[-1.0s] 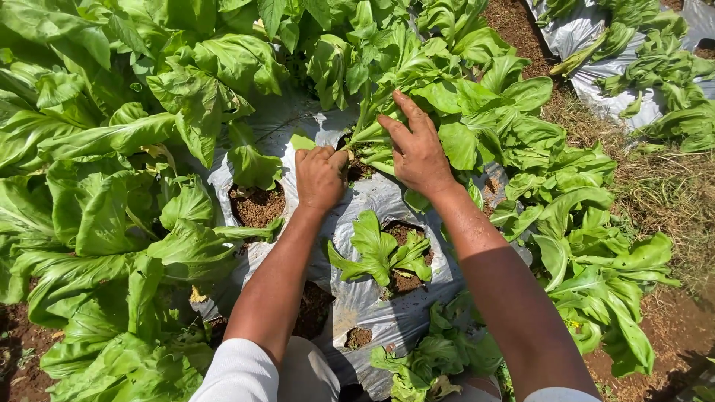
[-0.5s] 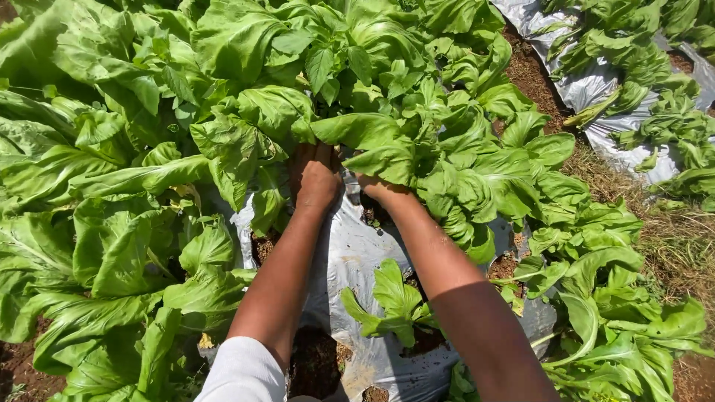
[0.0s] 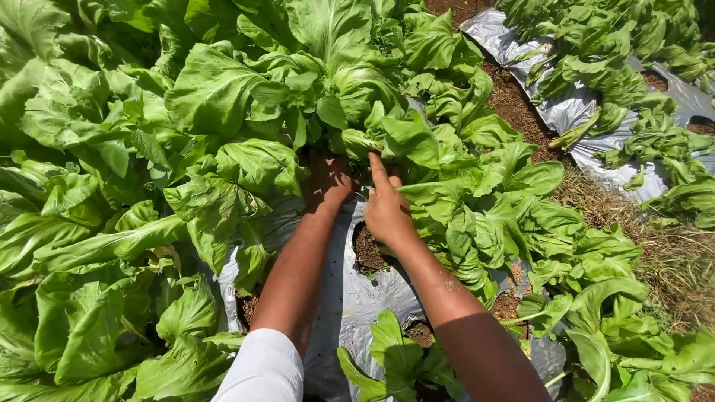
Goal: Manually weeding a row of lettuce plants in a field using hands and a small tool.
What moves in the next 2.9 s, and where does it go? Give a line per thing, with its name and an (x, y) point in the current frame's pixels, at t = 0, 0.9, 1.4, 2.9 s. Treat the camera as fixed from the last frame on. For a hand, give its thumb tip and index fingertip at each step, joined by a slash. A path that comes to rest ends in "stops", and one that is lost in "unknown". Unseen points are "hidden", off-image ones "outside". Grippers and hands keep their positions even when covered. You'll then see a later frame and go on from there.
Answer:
thin-stemmed weed with pointed leaves: (306, 106) (313, 100) (335, 103) (324, 109)
left hand: (358, 170)/(342, 151) (347, 169)/(332, 159) (347, 157)/(335, 153) (335, 164)/(337, 174)
right hand: (376, 199)/(374, 158) (370, 200)/(373, 194) (369, 208)/(374, 208) (371, 206)/(375, 199)

